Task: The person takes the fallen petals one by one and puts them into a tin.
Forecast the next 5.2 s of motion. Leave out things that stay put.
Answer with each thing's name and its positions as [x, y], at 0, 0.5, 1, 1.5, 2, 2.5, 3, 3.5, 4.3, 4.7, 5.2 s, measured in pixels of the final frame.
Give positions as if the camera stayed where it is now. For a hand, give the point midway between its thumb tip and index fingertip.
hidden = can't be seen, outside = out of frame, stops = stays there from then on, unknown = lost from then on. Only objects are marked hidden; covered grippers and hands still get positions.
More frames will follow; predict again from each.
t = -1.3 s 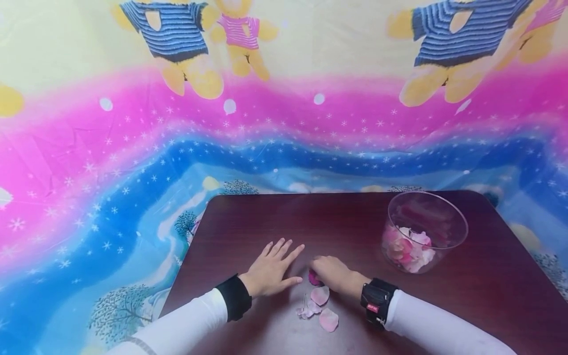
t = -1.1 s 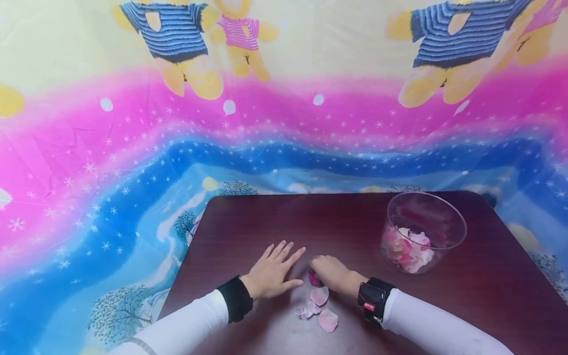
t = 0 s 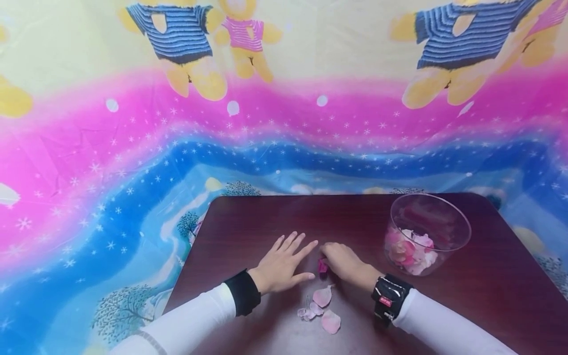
dark magenta petal: [323, 267] [347, 240] [377, 219] [410, 207] [419, 214] [404, 254] stops
right hand: [324, 260] [352, 236] [383, 215] [417, 203] [425, 212] [406, 214] [394, 214] [359, 234] [335, 269] [320, 292] [325, 301]

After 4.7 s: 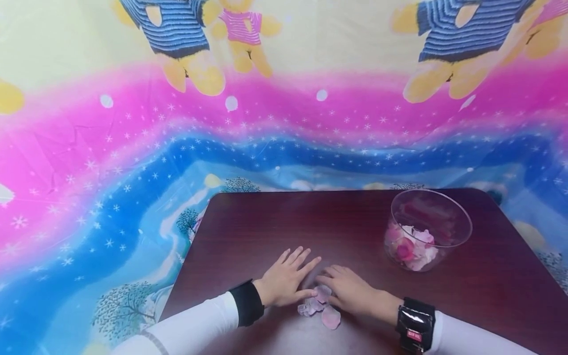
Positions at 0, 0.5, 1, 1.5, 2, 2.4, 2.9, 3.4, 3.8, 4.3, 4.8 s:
pale pink petal: [323, 293] [321, 298] [322, 298] [324, 271] [331, 246] [343, 241] [373, 230] [387, 221] [417, 201] hidden hidden
left hand: [319, 276] [318, 282] [318, 281] [320, 259] [322, 242] [328, 242] [356, 251] unknown
right hand: [320, 289] [325, 298] [325, 296] [326, 268] [335, 243] [345, 238] [374, 226] [391, 216] [422, 197] [407, 214] [388, 217]

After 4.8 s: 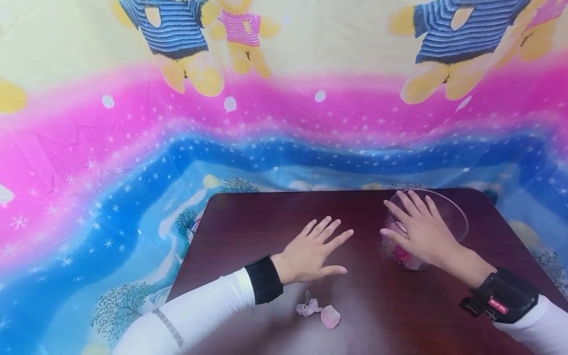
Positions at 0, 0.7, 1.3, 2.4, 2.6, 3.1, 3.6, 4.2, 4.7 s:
small pale blossom sprig: [310, 308] [310, 308] [310, 308] [308, 311] [309, 311] [308, 294] [305, 250] [314, 241] [311, 245]
left hand: [350, 251] [315, 246] [313, 284] [304, 312] [304, 312] [299, 298] [299, 253] [307, 246] [309, 246]
right hand: [385, 217] [344, 243] unknown

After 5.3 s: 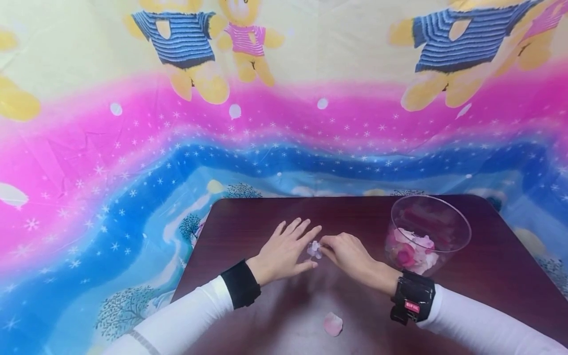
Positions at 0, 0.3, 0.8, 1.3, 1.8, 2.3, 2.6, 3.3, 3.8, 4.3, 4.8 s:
small pale blossom sprig: [314, 249] [316, 250] [336, 234] [369, 204] [398, 188] [409, 211] hidden hidden hidden hidden hidden
left hand: [319, 246] [320, 246] [330, 249] [355, 256] unknown
right hand: [319, 250] [321, 250] [342, 233] [376, 203] [408, 187] [415, 206] [404, 209] [359, 218] [326, 235] [316, 252] [320, 303]

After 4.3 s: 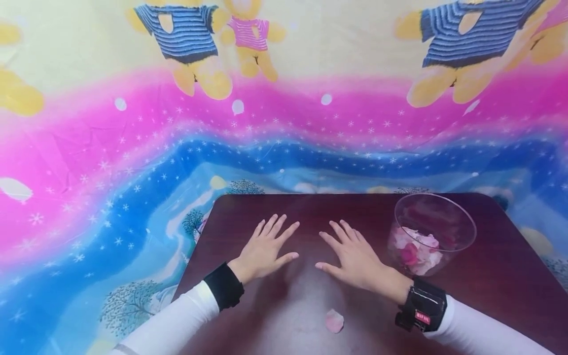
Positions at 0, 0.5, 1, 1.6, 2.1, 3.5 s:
pale pink petal: [335, 321] [335, 321] [333, 324] [334, 324] [344, 276] [435, 225]
left hand: [298, 240] [307, 269] [309, 281] [313, 284] [323, 263] [386, 278]
right hand: [318, 249] [321, 300] [331, 320] [337, 322] [345, 273] [429, 219]

